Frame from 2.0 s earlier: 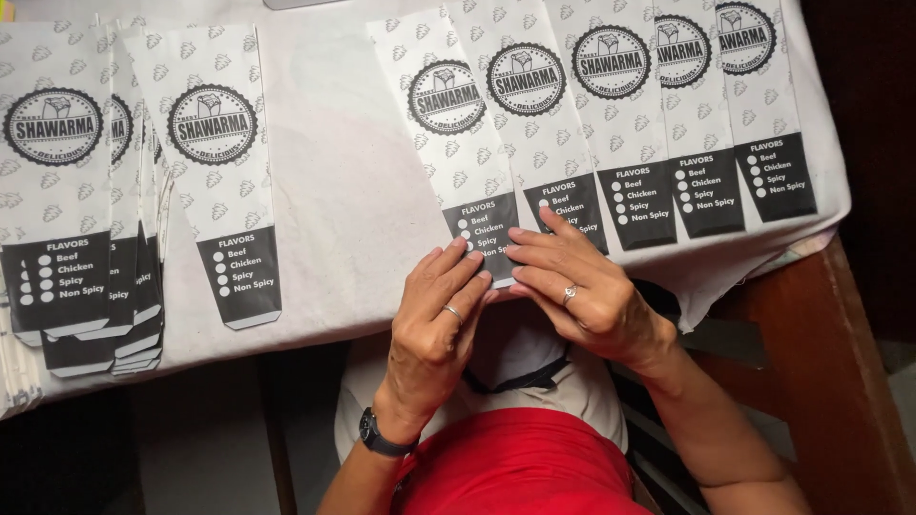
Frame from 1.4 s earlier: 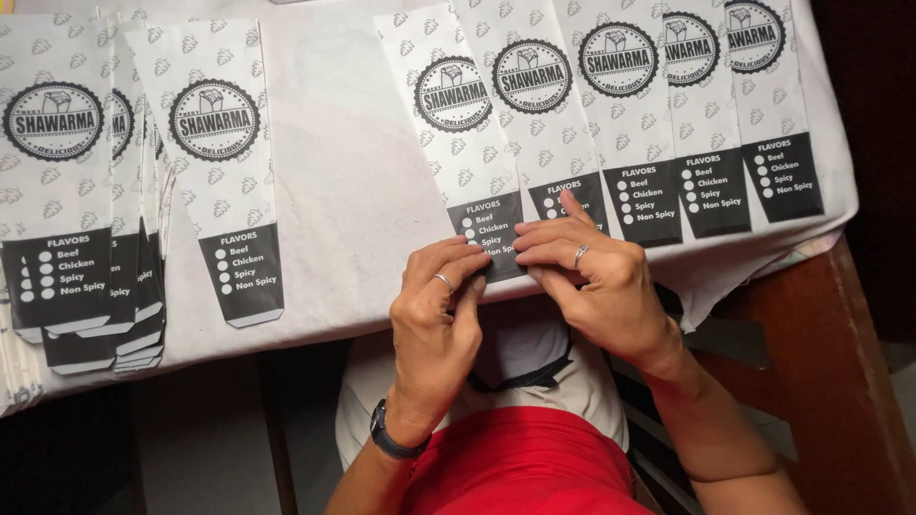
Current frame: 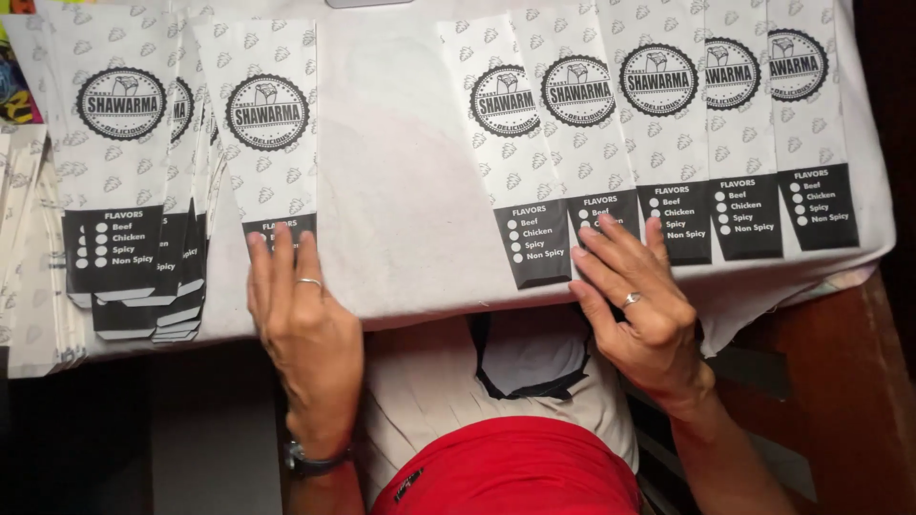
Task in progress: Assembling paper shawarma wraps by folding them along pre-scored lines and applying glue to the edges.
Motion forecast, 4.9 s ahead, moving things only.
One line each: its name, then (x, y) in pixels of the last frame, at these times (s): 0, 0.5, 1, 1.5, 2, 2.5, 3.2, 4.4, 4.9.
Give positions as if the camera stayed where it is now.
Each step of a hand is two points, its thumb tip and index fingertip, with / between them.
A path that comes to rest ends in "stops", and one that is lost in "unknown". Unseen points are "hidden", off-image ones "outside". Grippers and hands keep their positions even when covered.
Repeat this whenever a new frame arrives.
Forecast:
printed paper shawarma wrapper: (270, 157) (450, 158) (449, 160) (449, 159) (449, 159) (457, 159) stops
printed paper shawarma wrapper: (119, 154) (119, 154) (119, 154) (119, 154) (119, 154) (129, 153) (374, 162) (374, 167) (368, 168)
printed paper shawarma wrapper: hidden hidden hidden hidden hidden hidden (301, 158) (272, 177) (257, 181)
left hand: (304, 285)/(305, 234) (487, 274)/(485, 241) (467, 308)/(462, 291) (462, 286)/(463, 282) (449, 280)/(459, 270) (177, 244)/(127, 224) (399, 282)/(400, 255) (305, 266)/(291, 246) (390, 310)/(387, 293)
right hand: (577, 277)/(573, 256) (541, 278)/(535, 259) (485, 309)/(484, 285) (488, 286)/(492, 287) (490, 281)/(486, 282) (494, 285)/(480, 279) (490, 290)/(472, 274) (421, 306)/(404, 286) (416, 308)/(411, 294)

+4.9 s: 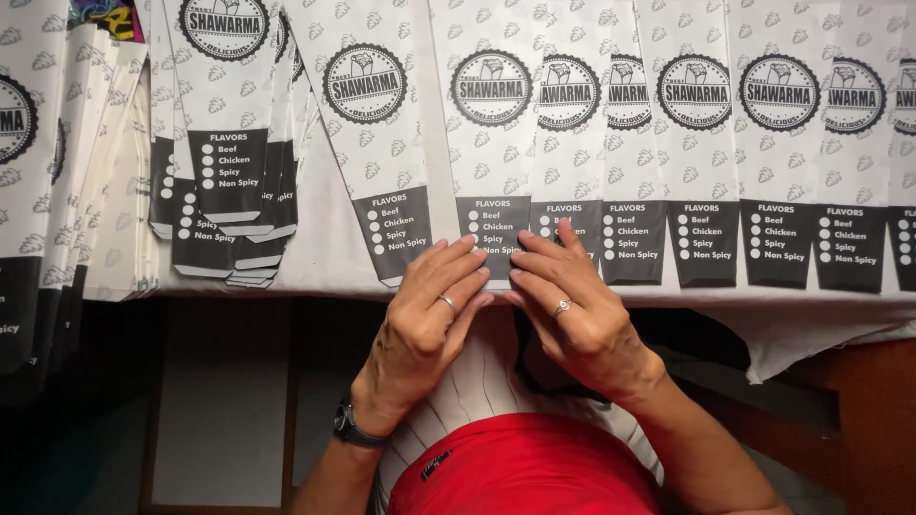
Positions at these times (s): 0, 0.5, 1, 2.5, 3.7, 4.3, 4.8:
printed paper shawarma wrapper: (376, 140) (376, 140) (376, 140) (422, 144) (428, 146) (437, 145) (437, 145)
printed paper shawarma wrapper: (226, 77) (226, 77) (226, 77) (226, 77) (226, 77) (272, 93) (362, 141)
left hand: (488, 292)/(489, 274) (480, 271)/(483, 269) (465, 279)/(496, 255) (412, 286)/(410, 268) (340, 240)/(361, 225) (247, 200)/(264, 155) (380, 241)/(371, 214)
right hand: (515, 293)/(515, 278) (510, 276)/(520, 281) (593, 256)/(581, 245) (432, 301)/(437, 283) (442, 276)/(433, 275) (452, 282)/(441, 279) (447, 283)/(435, 278)

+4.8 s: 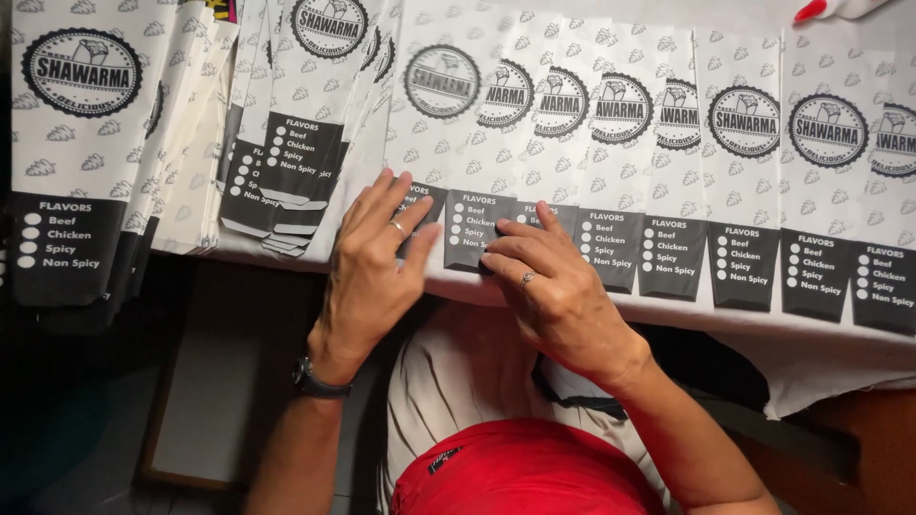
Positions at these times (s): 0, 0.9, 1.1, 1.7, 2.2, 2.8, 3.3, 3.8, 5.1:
white glue bottle with red label: (853, 6) (853, 6) (853, 6) (853, 6) (853, 6) (853, 6) (853, 6) outside outside
left hand: (434, 226)/(429, 199) (393, 265)/(389, 249) (390, 258)/(391, 249) (385, 254)/(385, 254) (399, 245)/(382, 237) (352, 186)/(320, 140) (347, 170)/(326, 136) (443, 176)/(446, 176) outside
right hand: (496, 271)/(486, 264) (418, 269)/(417, 264) (417, 261)/(419, 266) (423, 252)/(421, 266) (419, 252)/(425, 253) (423, 252)/(423, 255) (429, 263)/(431, 259) outside outside

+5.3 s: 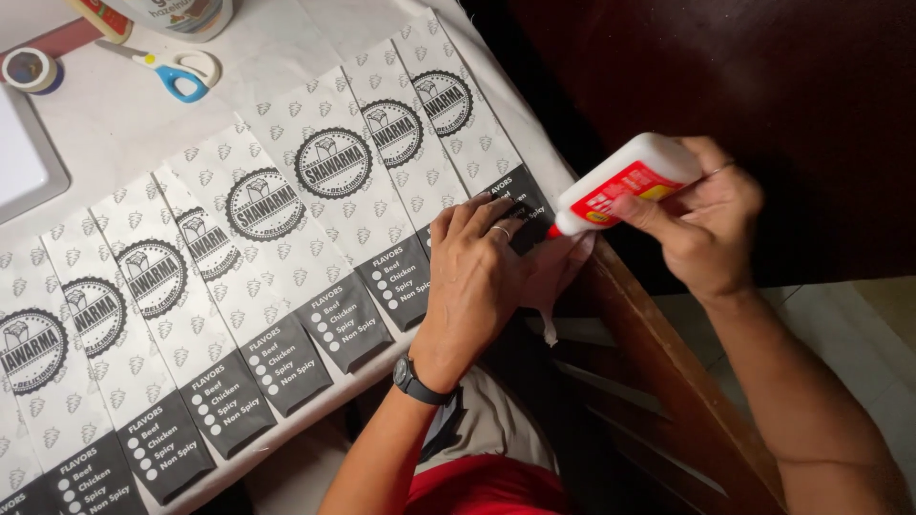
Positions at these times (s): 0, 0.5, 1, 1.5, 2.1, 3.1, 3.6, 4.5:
white glue bottle with red label: (627, 183) (627, 189) (619, 196) (603, 203) (667, 166) (563, 230) (517, 252) (566, 191)
left hand: (537, 247)/(520, 220) (588, 243)/(534, 228) (515, 227)/(522, 226) (508, 236)/(517, 225) (479, 250)/(506, 224) (447, 301)/(464, 261) (455, 283)/(462, 266) (393, 309)/(398, 304)
right hand: (617, 197)/(648, 157) (618, 201)/(650, 166) (611, 209)/(643, 177) (605, 212)/(634, 178) (679, 170)/(692, 175) (568, 240)/(595, 203) (521, 261)/(546, 220) (589, 194)/(648, 237)

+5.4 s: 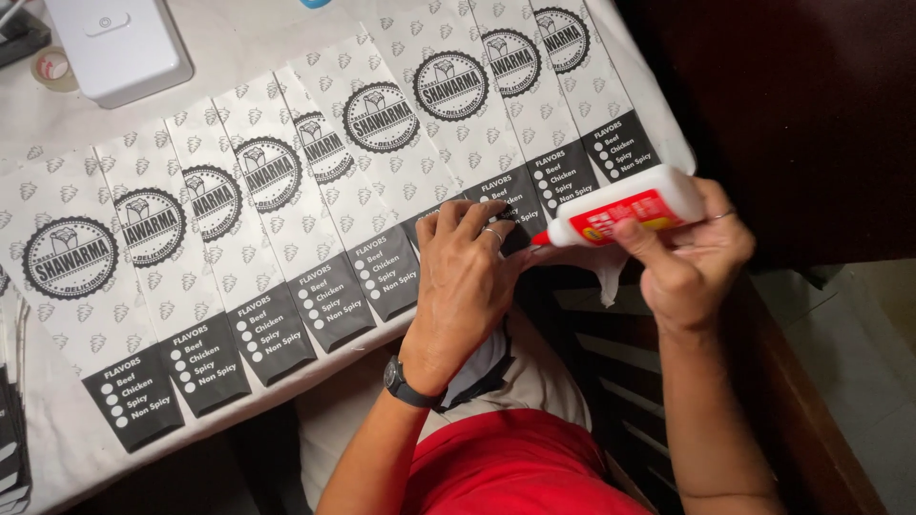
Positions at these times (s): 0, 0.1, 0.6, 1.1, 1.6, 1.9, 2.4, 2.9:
white glue bottle with red label: (625, 210) (648, 203) (609, 215) (621, 212) (525, 246) (585, 229) (567, 229) (507, 247)
left hand: (535, 251)/(514, 228) (523, 243)/(510, 230) (498, 256)/(513, 226) (442, 257)/(447, 256) (465, 291)/(444, 265) (459, 279)/(445, 262) (428, 271)/(445, 264) (394, 321)/(383, 294)
right hand: (620, 218)/(659, 187) (647, 211)/(686, 183) (610, 223)/(644, 195) (627, 219)/(640, 212) (522, 260)/(555, 225) (581, 241)/(628, 207) (563, 236)/(603, 204) (513, 262)/(548, 223)

